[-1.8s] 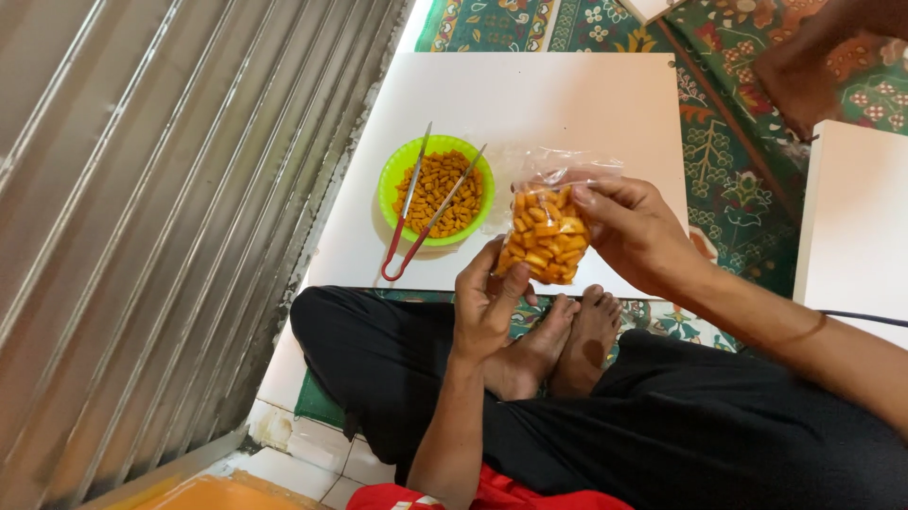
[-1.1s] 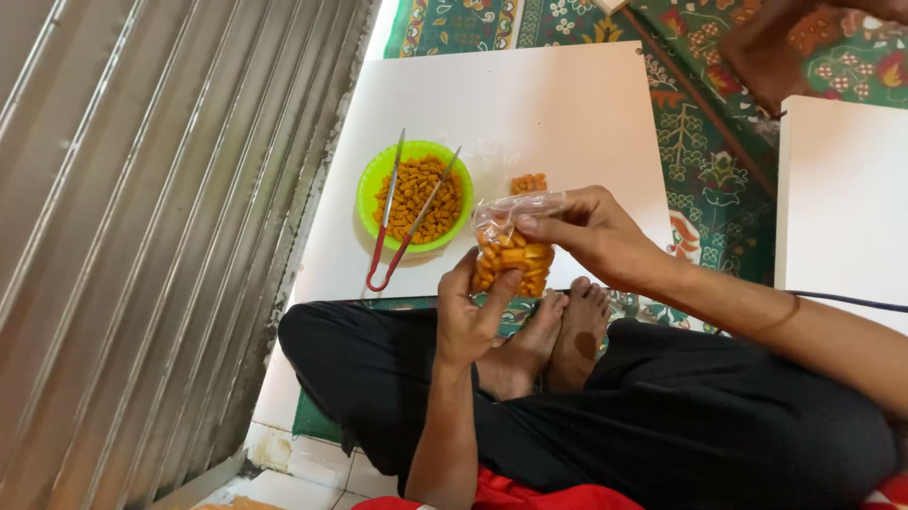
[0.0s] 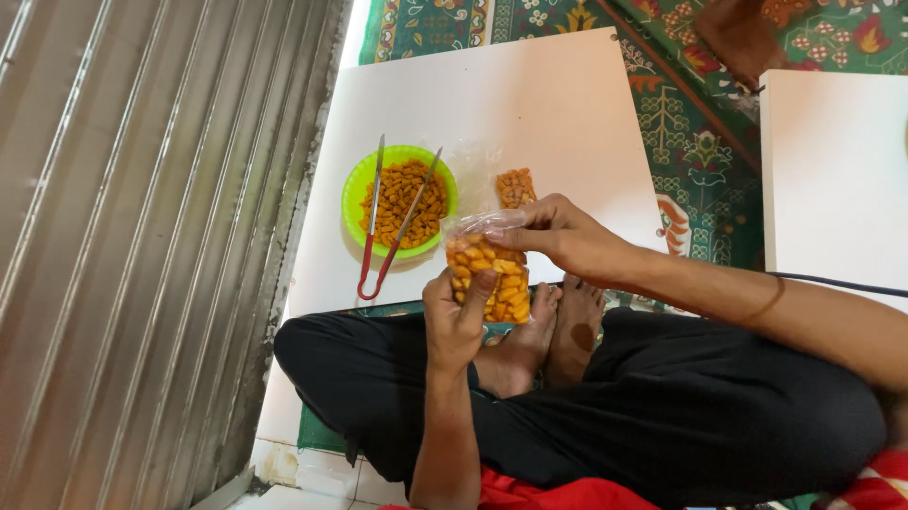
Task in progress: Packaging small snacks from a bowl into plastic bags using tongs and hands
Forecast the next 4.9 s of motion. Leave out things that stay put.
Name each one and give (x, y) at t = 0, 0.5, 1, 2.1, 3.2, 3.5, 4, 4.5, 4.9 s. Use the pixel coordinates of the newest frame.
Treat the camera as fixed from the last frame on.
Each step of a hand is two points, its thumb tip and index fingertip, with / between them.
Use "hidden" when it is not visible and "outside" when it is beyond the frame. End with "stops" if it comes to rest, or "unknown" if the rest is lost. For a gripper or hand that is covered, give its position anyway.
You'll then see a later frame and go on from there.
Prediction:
clear bag filled with orange snacks: (488, 272) (490, 272) (499, 268) (497, 243) (515, 245) (506, 234) (518, 244) stops
left hand: (493, 265)/(488, 291) (479, 264)/(485, 285) (513, 281)/(501, 249) (473, 271)/(475, 242) (503, 284)/(498, 248) (489, 274)/(491, 242) (502, 275)/(506, 244) (507, 283)/(503, 252) (501, 281)/(497, 254)
right hand: (487, 234)/(468, 243) (481, 235)/(462, 231) (490, 224)/(468, 218) (530, 173)/(512, 120) (516, 183)/(495, 170) (624, 99)/(620, 45) (538, 167)/(531, 158) (504, 194)/(488, 185) (563, 123)/(546, 89)

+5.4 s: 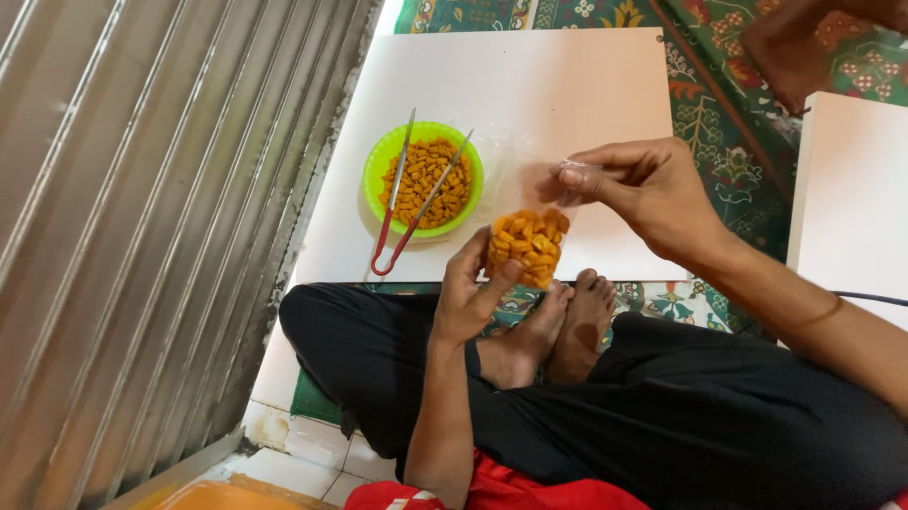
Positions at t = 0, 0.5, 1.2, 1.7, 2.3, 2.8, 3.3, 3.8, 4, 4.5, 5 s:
clear bag filled with orange snacks: (528, 239) (505, 242) (517, 234) (523, 203) (523, 197) (532, 195) (551, 192) (552, 191) (554, 196) (560, 201) (562, 245)
left hand: (520, 262)/(519, 230) (493, 226)/(493, 226) (507, 219)/(509, 220) (492, 187)/(506, 204) (494, 151)/(516, 179) (493, 153)/(478, 122) (491, 175)/(512, 172) (514, 182)/(520, 167) (518, 190)/(527, 181) (556, 225)/(542, 177) (547, 247)/(544, 206)
right hand: (561, 176)/(555, 164) (590, 164)/(581, 148) (546, 203)/(530, 177) (548, 186)/(545, 195) (558, 188)/(565, 123) (565, 180)/(561, 164) (582, 171)/(579, 152) (587, 165)/(585, 143) (592, 161)/(592, 138) (599, 142)/(605, 117) (653, 120)/(540, 146)

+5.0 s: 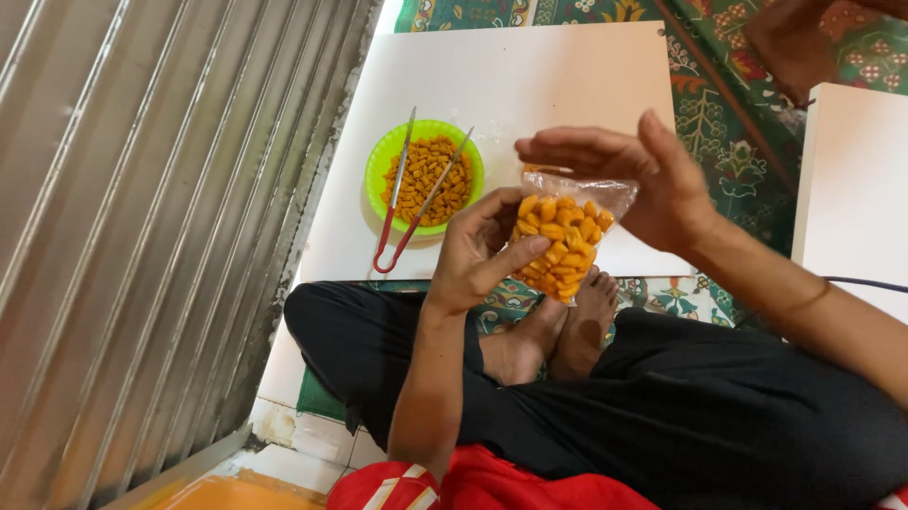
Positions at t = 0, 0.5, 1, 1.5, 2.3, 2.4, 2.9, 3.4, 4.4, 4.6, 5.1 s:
clear bag filled with orange snacks: (560, 239) (559, 191) (562, 188) (556, 197) (572, 190) (570, 195) (564, 197) (560, 202) (533, 224) (511, 215) (516, 217)
left hand: (545, 242)/(542, 201) (551, 196)/(501, 178) (552, 217)/(535, 203) (560, 218)/(547, 214) (562, 220)/(563, 217) (562, 221)/(564, 230) (561, 223)/(561, 236) (524, 217)/(555, 247) (530, 222)/(516, 198) (509, 215)/(496, 198) (515, 214)/(501, 200)
right hand: (647, 113)/(538, 142) (548, 181)/(533, 172) (543, 191)/(534, 162) (534, 186)/(527, 182) (550, 160)/(540, 176) (546, 166)/(541, 181) (543, 176)/(532, 182) (548, 155)/(537, 189) (529, 203)/(514, 200) (535, 201)/(532, 149) (523, 210)/(512, 190)

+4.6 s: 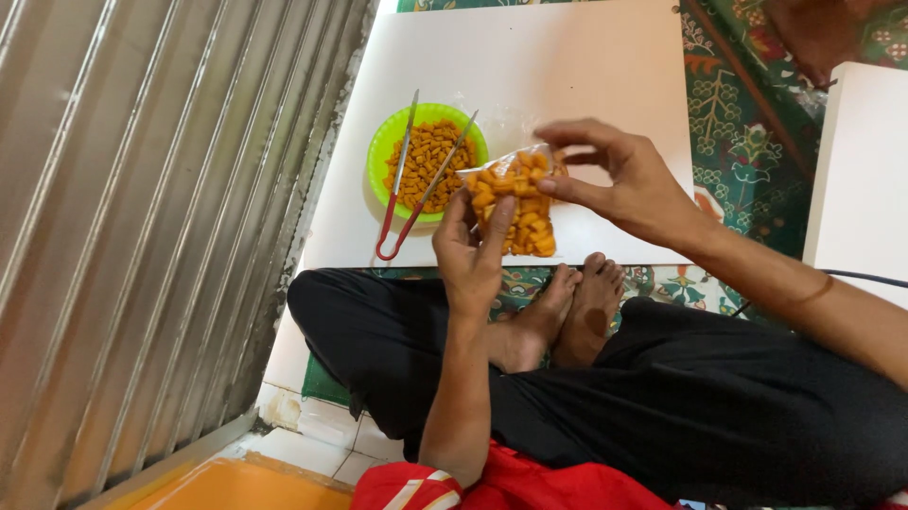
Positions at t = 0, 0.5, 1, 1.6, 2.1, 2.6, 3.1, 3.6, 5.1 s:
clear bag filled with orange snacks: (514, 203) (517, 206) (514, 209) (515, 212) (532, 198) (608, 153) (596, 167) (591, 171) (586, 168)
left hand: (511, 203)/(498, 185) (518, 202)/(503, 188) (518, 205)/(499, 190) (516, 206)/(498, 193) (520, 204)/(515, 194) (511, 275)/(516, 275) (528, 300)/(525, 295) stops
right hand: (537, 189)/(536, 135) (526, 198)/(515, 177) (522, 199)/(509, 192) (528, 205)/(519, 181) (541, 177)/(535, 162) (624, 131)/(621, 131) (606, 147)/(616, 144) (603, 148)/(611, 149) (577, 186)/(582, 156)

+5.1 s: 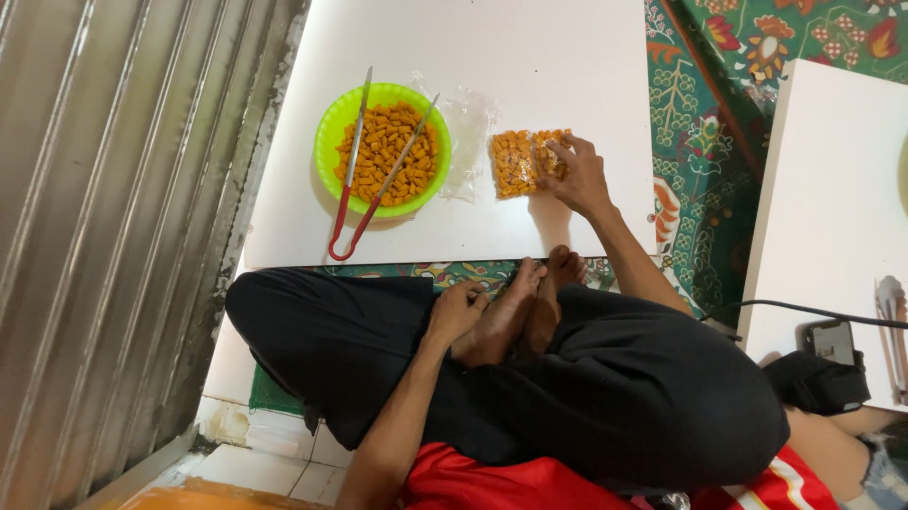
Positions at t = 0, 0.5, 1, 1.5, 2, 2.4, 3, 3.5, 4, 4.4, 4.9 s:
empty clear plastic bag: hidden hidden hidden hidden hidden (467, 147) (478, 138) (502, 149) (513, 220) (521, 178) (523, 101)
empty clear plastic bag: hidden hidden hidden hidden hidden hidden (475, 145) (496, 163) (483, 247) (399, 186) (469, 199)
left hand: (487, 295)/(485, 291) (487, 295)/(484, 291) (486, 295)/(484, 290) (487, 295)/(485, 290) (485, 295)/(483, 290) (494, 233)/(484, 202) (486, 203)/(469, 171) (479, 172)/(488, 156) (450, 217)/(434, 186) (389, 208)/(395, 200) (478, 211)/(475, 197)
right hand: (543, 179)/(548, 147) (541, 188)/(548, 149) (531, 167)/(531, 142) (510, 181)/(514, 151) (509, 180)/(513, 151) (520, 174)/(530, 135) (521, 167)/(524, 134) (520, 179)/(490, 83) (508, 193)/(499, 188) (539, 180)/(533, 136) (601, 96)/(609, 78)

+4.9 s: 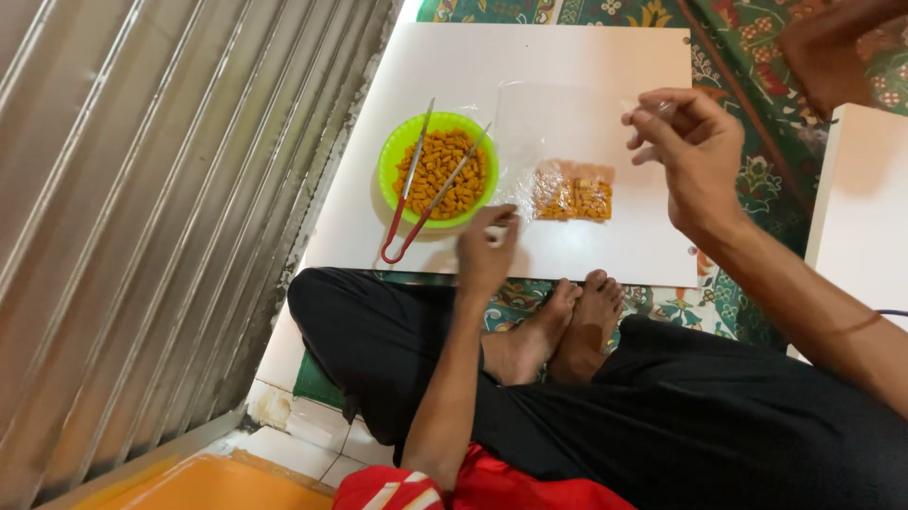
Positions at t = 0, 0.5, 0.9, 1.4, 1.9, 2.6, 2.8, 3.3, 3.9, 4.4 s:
empty clear plastic bag: (565, 125) (559, 155) (567, 151) (561, 151) (552, 147) (554, 147) (558, 147) (559, 145) (556, 141) (565, 134)
empty clear plastic bag: (511, 201) (518, 183) (519, 175) (524, 164) (533, 157) (518, 156) stops
left hand: (518, 222)/(516, 210) (553, 233)/(540, 199) (563, 208)/(546, 184) (556, 181)/(538, 153) (518, 158)/(527, 127) (507, 147)/(500, 136) (509, 154)/(505, 126) (507, 158)/(525, 148) (553, 179)/(566, 159) (562, 206)/(565, 174)
right hand: (633, 120)/(641, 104) (615, 130)/(621, 108) (620, 128)/(624, 109) (623, 125)/(629, 107) (627, 115)/(635, 94) (616, 119)/(619, 101) (615, 119)/(618, 101) (614, 117)/(617, 99) (612, 113)/(618, 96) (621, 109)/(628, 96)

